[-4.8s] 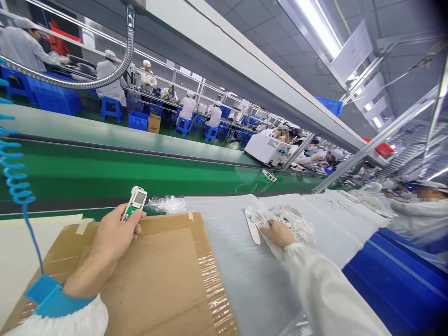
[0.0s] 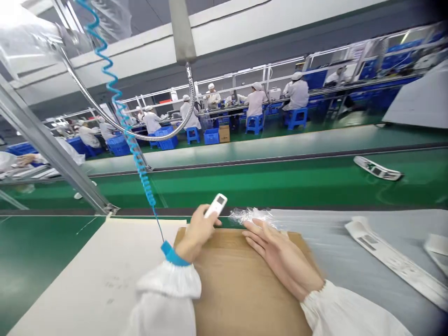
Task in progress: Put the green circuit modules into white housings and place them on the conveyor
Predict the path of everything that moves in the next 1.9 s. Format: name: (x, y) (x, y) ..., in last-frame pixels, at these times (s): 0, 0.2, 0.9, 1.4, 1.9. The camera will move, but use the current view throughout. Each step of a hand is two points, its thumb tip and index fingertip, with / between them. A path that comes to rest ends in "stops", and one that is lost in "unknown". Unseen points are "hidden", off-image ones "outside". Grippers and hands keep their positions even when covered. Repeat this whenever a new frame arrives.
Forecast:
green circuit module with display in white shell: (215, 209) (191, 186) (174, 186) stops
white plastic housing cover: (215, 208) (191, 185) (174, 185) stops
left hand: (214, 211)/(214, 207) (193, 186)/(190, 183) (208, 209)/(205, 207) (221, 231)/(223, 228) (218, 229)/(221, 227)
right hand: (260, 220)/(252, 217) (257, 223)/(251, 220) (255, 226)/(251, 222) (257, 226)/(260, 216) (253, 235)/(253, 222)

